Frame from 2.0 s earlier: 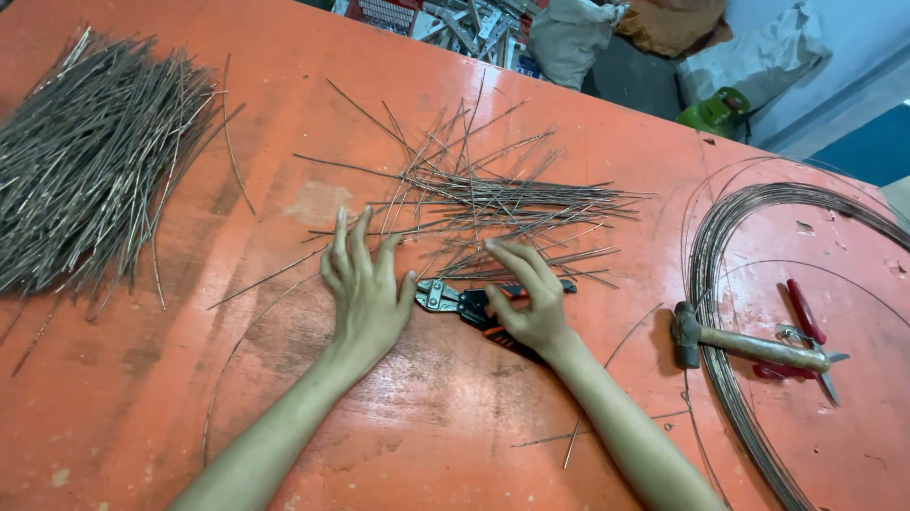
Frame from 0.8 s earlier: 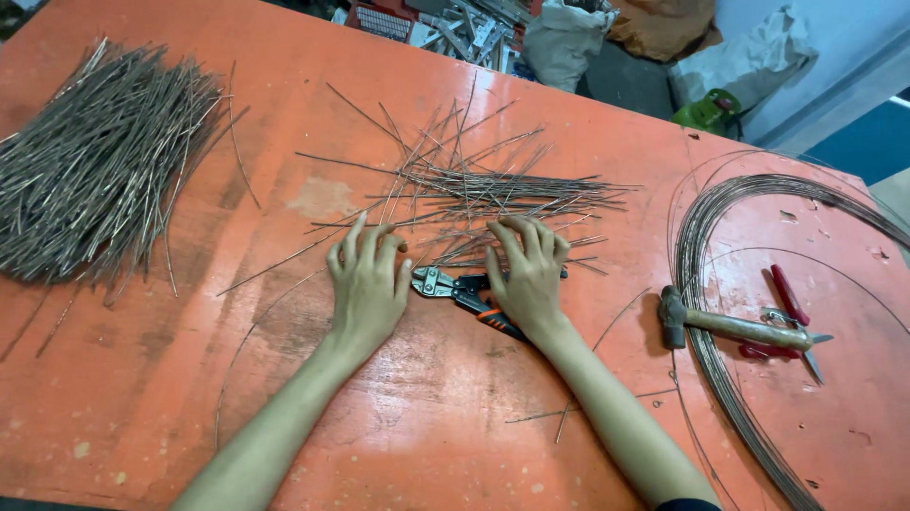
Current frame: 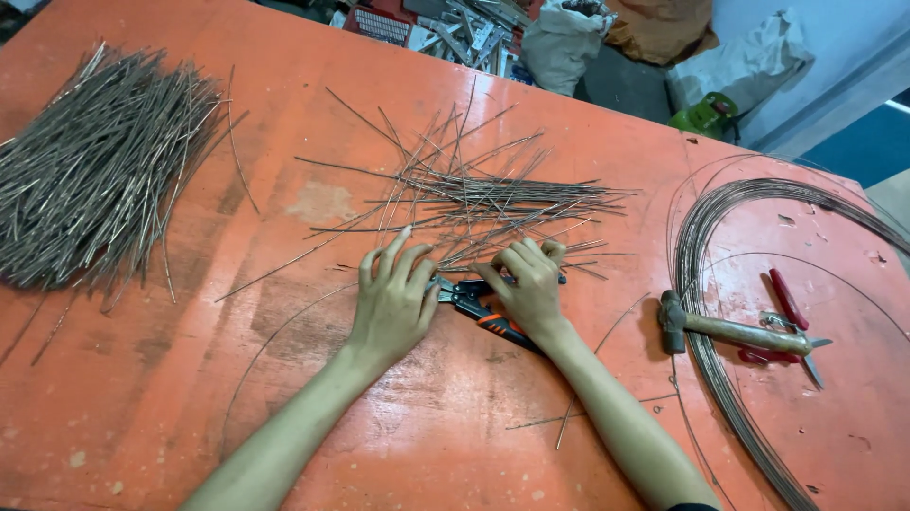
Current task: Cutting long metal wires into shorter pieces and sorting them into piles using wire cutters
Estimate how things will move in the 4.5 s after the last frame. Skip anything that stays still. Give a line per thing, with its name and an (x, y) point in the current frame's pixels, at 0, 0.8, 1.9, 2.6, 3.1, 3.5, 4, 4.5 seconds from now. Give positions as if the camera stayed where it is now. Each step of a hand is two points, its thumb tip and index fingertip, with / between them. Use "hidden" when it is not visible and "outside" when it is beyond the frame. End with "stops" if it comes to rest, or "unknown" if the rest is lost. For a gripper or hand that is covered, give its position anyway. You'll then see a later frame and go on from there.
left hand: (439, 286)/(436, 268) (411, 274)/(405, 249) (415, 273)/(411, 271) (429, 267)/(408, 269) (427, 274)/(417, 241) (425, 268)/(420, 267) stops
right hand: (471, 262)/(497, 271) (480, 259)/(482, 231) (466, 259)/(509, 198) (462, 257)/(506, 196) (463, 257)/(494, 224) (460, 261)/(493, 206) (461, 261)/(491, 215) (462, 260)/(491, 227)

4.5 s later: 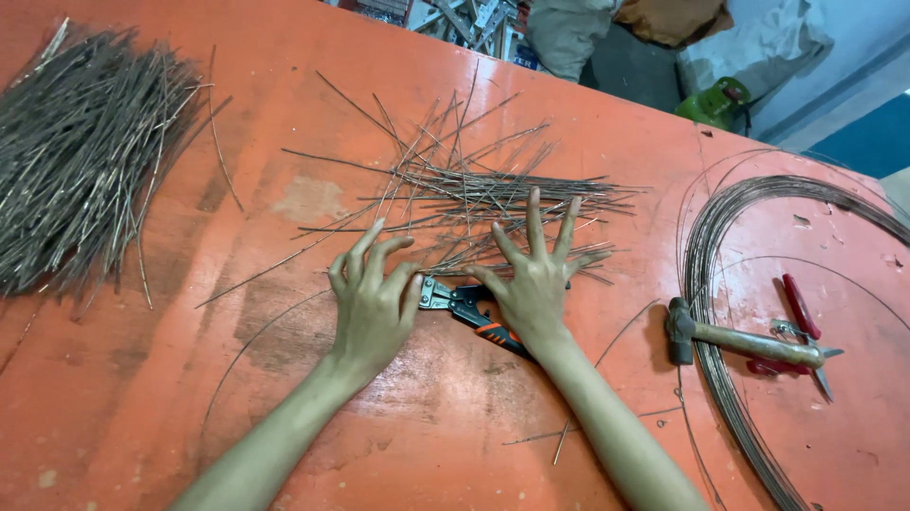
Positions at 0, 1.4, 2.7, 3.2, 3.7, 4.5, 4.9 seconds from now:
left hand: (421, 275)/(418, 272) (412, 280)/(416, 271) (417, 285)/(424, 281) (417, 286)/(424, 286) (410, 286)/(413, 272) (425, 282)/(411, 283) (414, 267)/(397, 274)
right hand: (461, 265)/(492, 229) (465, 261)/(492, 215) (464, 270)/(520, 198) (462, 270)/(500, 227) (465, 266)/(499, 238) (460, 273)/(508, 203) (470, 262)/(498, 204)

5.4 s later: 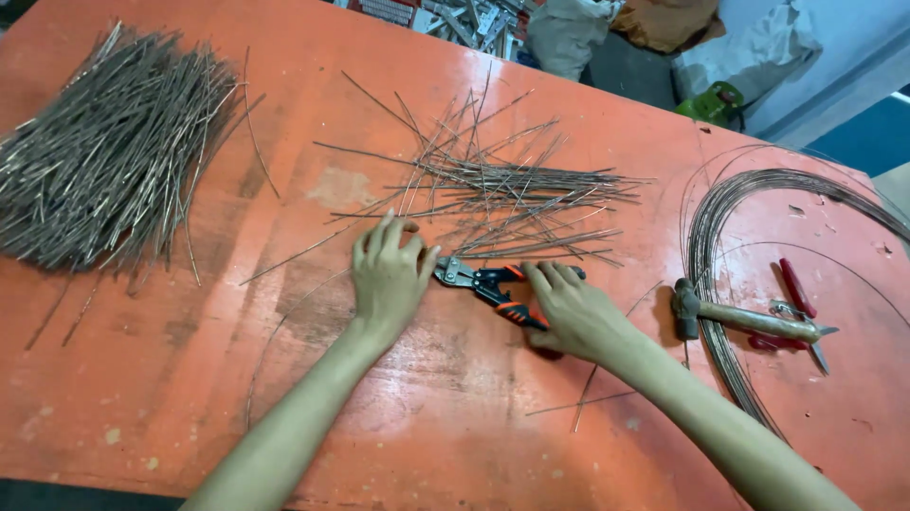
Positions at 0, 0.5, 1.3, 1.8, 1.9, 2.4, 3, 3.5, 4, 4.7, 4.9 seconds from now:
orange and black wire cutters: (495, 284) (511, 290) (499, 290) (490, 283) (488, 285) (490, 283) (487, 284) (514, 270) (493, 277) (503, 273) (503, 273)
left hand: (437, 248)/(421, 253) (429, 241)/(415, 246) (412, 223)/(402, 223) (426, 222)/(413, 224) (426, 220)/(414, 222) (423, 221)/(412, 224) (434, 220)/(423, 222) (431, 236)/(423, 234) (434, 258)/(438, 249) (437, 263)/(444, 245) (439, 264)/(442, 248)
right hand: (530, 338)/(529, 267) (542, 330)/(531, 313) (498, 324)/(498, 329) (489, 313)/(491, 314) (487, 320)/(490, 321) (489, 315)/(487, 313) (486, 320)/(494, 315) (515, 315)/(536, 277) (473, 304)/(480, 244) (444, 253)/(452, 256) (449, 251)/(459, 254)

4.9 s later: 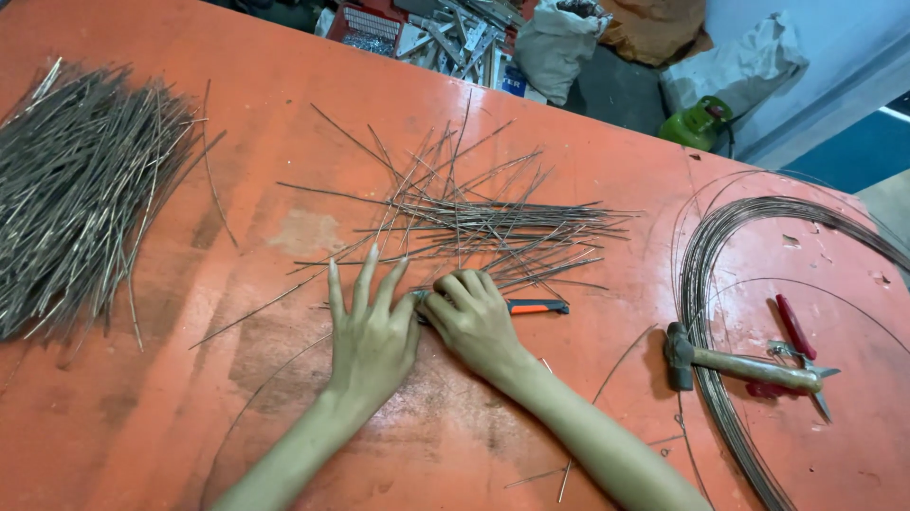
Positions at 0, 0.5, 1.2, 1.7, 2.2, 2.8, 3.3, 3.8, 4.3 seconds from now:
long curved wire strand: (249, 402) (374, 438) (555, 491) (519, 390) (555, 399) (548, 423) (553, 440) (551, 385) (596, 378)
left hand: (411, 314)/(414, 297) (394, 331)/(408, 300) (523, 433)/(511, 439) (506, 374)/(498, 380) (553, 385)/(536, 377) (539, 419)/(526, 398) (514, 394)/(495, 385) (538, 371)/(524, 368) (595, 378)/(588, 358)
right hand: (422, 299)/(433, 301) (515, 270)/(527, 270) (491, 339)/(485, 348) (536, 409)/(537, 400) (582, 430)/(573, 412) (571, 425)/(575, 409) (622, 412)/(632, 388) (588, 388)/(584, 366) (620, 403)/(624, 378)

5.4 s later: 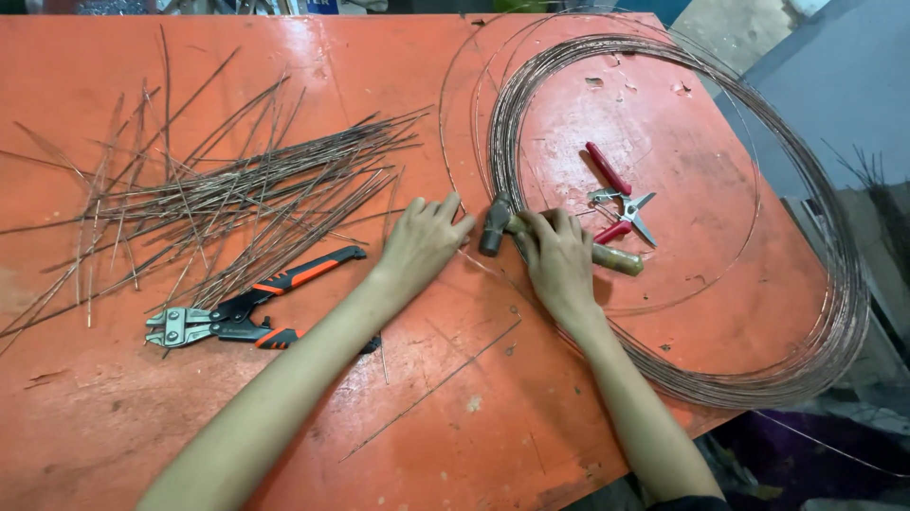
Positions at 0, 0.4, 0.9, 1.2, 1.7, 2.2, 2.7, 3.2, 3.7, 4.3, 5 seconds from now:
long curved wire strand: (469, 255) (475, 260) (463, 249) (464, 245) (483, 232) (428, 261) (347, 271) (280, 287) (219, 320) (153, 357) (108, 375)
left hand: (469, 234)/(466, 223) (466, 230)/(463, 228) (462, 241)/(462, 220) (478, 247)/(465, 224) (490, 239)/(483, 196) (414, 252)/(388, 208) (323, 264)/(291, 225) (296, 308)/(251, 277) (228, 321)/(179, 301) (165, 358)/(116, 345) (155, 384)/(107, 373)
right hand: (521, 238)/(521, 217) (504, 243)/(505, 220) (470, 295)/(473, 260) (473, 270)/(480, 252) (493, 258)/(490, 254) (459, 300)/(457, 295) (383, 301)/(379, 292) (303, 313)/(305, 300) (255, 348)/(263, 325) (196, 387)/(190, 365) (123, 413)/(134, 385)

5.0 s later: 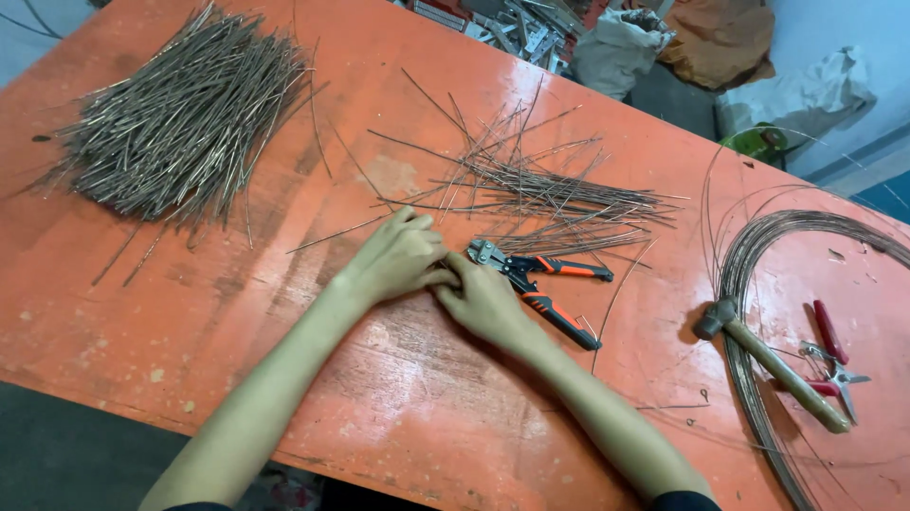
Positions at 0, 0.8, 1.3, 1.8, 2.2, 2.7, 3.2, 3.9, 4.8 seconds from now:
wooden-handled hammer: (776, 368) (776, 368) (776, 368) (774, 367) (773, 397) (782, 379) (772, 371) (784, 372) (780, 369)
long curved wire strand: (438, 261) (475, 284) (604, 345) (670, 345) (675, 348) (682, 350) (679, 352) (615, 324) (654, 335)
left hand: (456, 283)/(435, 260) (475, 257)/(451, 257) (594, 289)/(589, 272) (668, 308)/(699, 274) (682, 314)/(724, 298) (688, 321)/(707, 316) (684, 319)/(709, 301) (635, 289)/(630, 263) (659, 305)/(671, 277)
right hand: (436, 288)/(444, 276) (486, 317)/(479, 305) (687, 275)/(679, 269) (726, 344)/(749, 338) (741, 377)/(760, 376) (738, 349)/(762, 352) (733, 338)/(756, 341) (627, 358)/(625, 347) (744, 322)/(766, 307)

